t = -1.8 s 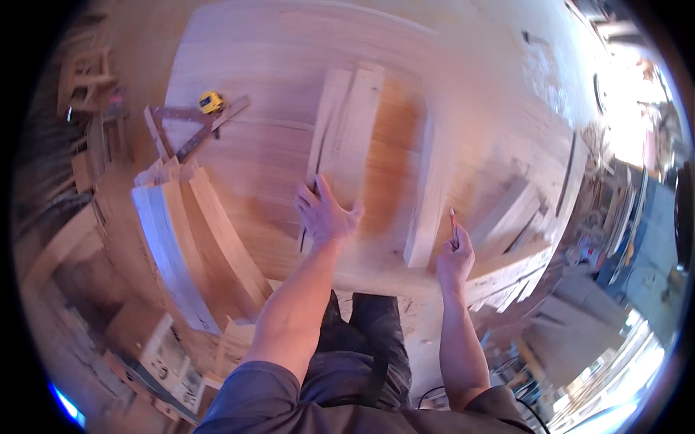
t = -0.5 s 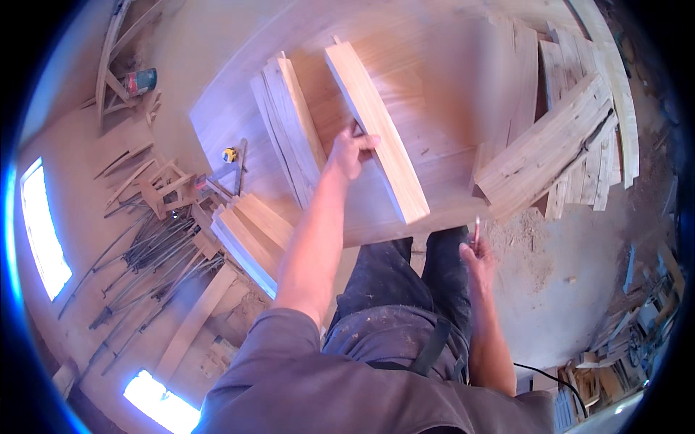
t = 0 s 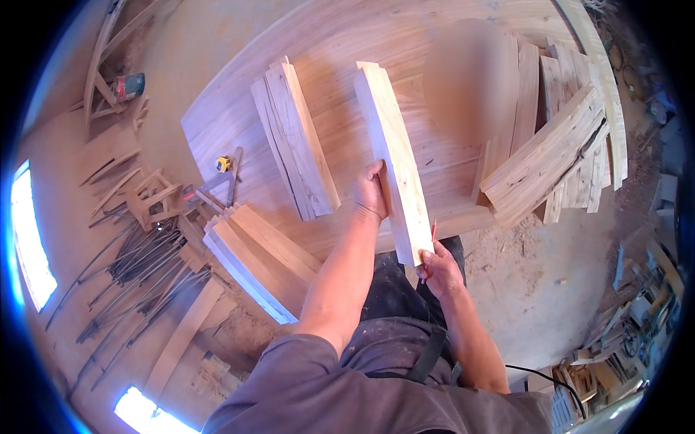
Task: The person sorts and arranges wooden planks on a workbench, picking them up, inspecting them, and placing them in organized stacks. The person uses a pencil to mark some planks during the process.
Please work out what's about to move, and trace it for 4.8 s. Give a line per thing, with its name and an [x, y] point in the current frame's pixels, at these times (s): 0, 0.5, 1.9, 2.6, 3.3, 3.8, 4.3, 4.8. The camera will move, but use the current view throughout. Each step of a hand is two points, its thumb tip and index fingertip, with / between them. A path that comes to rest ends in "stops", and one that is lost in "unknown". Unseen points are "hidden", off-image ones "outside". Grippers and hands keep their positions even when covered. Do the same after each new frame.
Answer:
smooth wooden plank with tenon: [395, 161] [380, 165] [354, 109] stops
wooden plank with long dark crack: [558, 170] [558, 170] [558, 170] [571, 158] [473, 69] [456, 57] [452, 55] [448, 49]
knotty wooden plank: [540, 148] [540, 148] [540, 148] [544, 130] [435, 58] [416, 52] stops
red pencil: [432, 241] [420, 242] [521, 246] [511, 250] [507, 246] [499, 240] [481, 227] [467, 225]
left hand: [379, 159]/[398, 155] [352, 148]/[394, 158] [497, 167]/[477, 125] [534, 189]/[518, 125] [468, 98]/[423, 67] [449, 96]/[410, 66] stops
right hand: [423, 251]/[418, 236] [398, 259]/[408, 232] [507, 245]/[509, 240] [499, 254]/[501, 247] [494, 250]/[495, 242] [485, 239]/[488, 236] [482, 215]/[480, 218] [447, 222]/[448, 221]

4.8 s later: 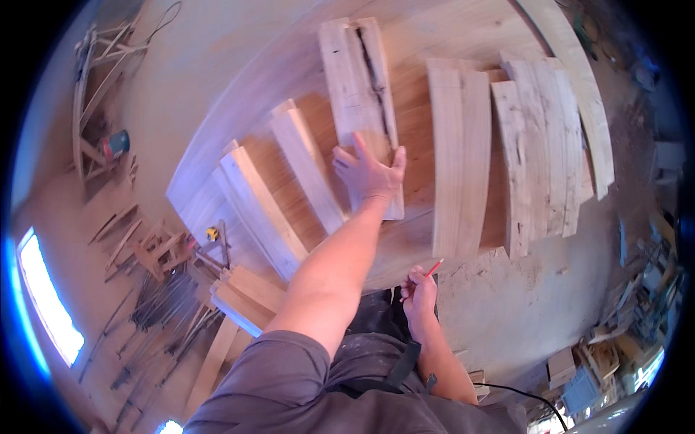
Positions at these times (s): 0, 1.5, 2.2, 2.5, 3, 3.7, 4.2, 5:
smooth wooden plank with tenon: [307, 168] [324, 178] [323, 171] [324, 163] [324, 160] stops
wooden plank with long dark crack: [383, 109] [388, 118] [397, 131] [400, 134] [395, 124] [398, 118] [398, 118] [390, 83]
knotty wooden plank: [351, 109] [361, 119] stops
red pencil: [432, 270] hidden [432, 193] [433, 198] [420, 197] [421, 192] [419, 197] [418, 155]
left hand: [400, 153]/[353, 133] [336, 247]/[339, 230] [337, 236]/[324, 233] [342, 230]/[322, 230] stops
right hand: [413, 270]/[414, 269] [388, 210]/[416, 175] [416, 216]/[417, 198] [416, 222]/[419, 201] [412, 217]/[428, 199] [415, 215]/[429, 199] [412, 212]/[430, 197] [413, 171]/[438, 146]

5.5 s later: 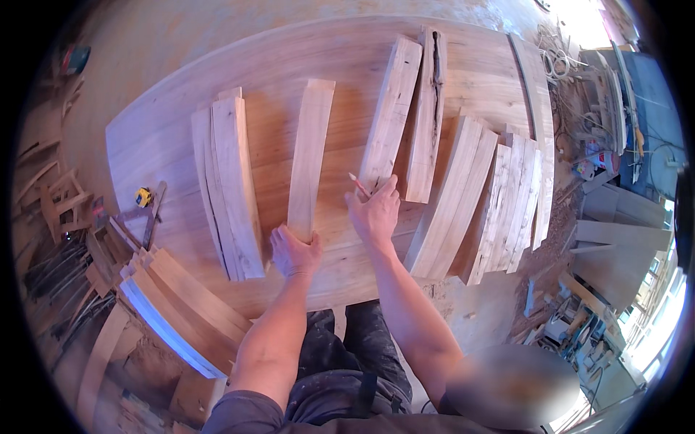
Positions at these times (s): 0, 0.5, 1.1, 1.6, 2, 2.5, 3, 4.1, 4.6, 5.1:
knotty wooden plank: [390, 114] [384, 137] [377, 133] [351, 123] [346, 132] [343, 143] [344, 122] [357, 133] [346, 132] [351, 154]
red pencil: [359, 186] [392, 196] [375, 197] [328, 205] [341, 233] [363, 250] [336, 197] [340, 212] [353, 199] [450, 216]
right hand: [356, 199]/[392, 181] [369, 218]/[367, 190] [360, 213]/[372, 195] [333, 216]/[353, 180] [330, 241]/[369, 214] [348, 254]/[365, 240] [327, 213]/[361, 189] [332, 228]/[370, 200] [357, 208]/[377, 183] [449, 221]/[458, 211]

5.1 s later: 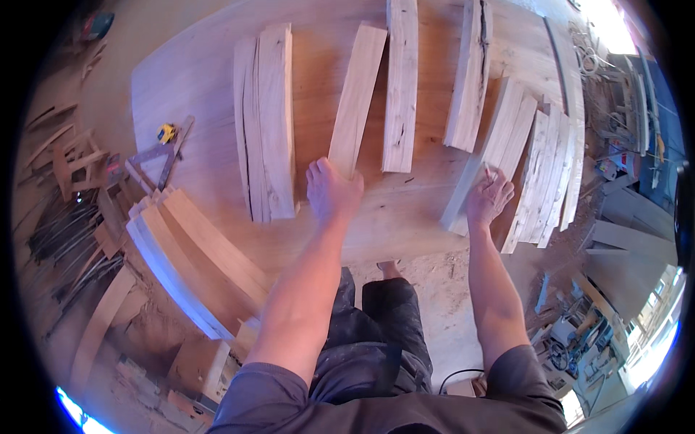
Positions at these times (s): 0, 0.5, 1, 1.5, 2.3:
smooth wooden plank with tenon: [356, 100] [342, 149] [341, 149] [342, 158] [358, 148]
red pencil: [489, 176] [480, 159] [479, 163] [484, 160] [490, 162]
left hand: [354, 175]/[328, 166] [345, 201]/[344, 186] [342, 212]/[349, 189] [326, 187]/[344, 184] [361, 237]/[326, 221]
right hand: [487, 181]/[497, 171] [481, 169]/[489, 157] [480, 173]/[489, 161] [483, 170]/[492, 160] [488, 170]/[495, 161]

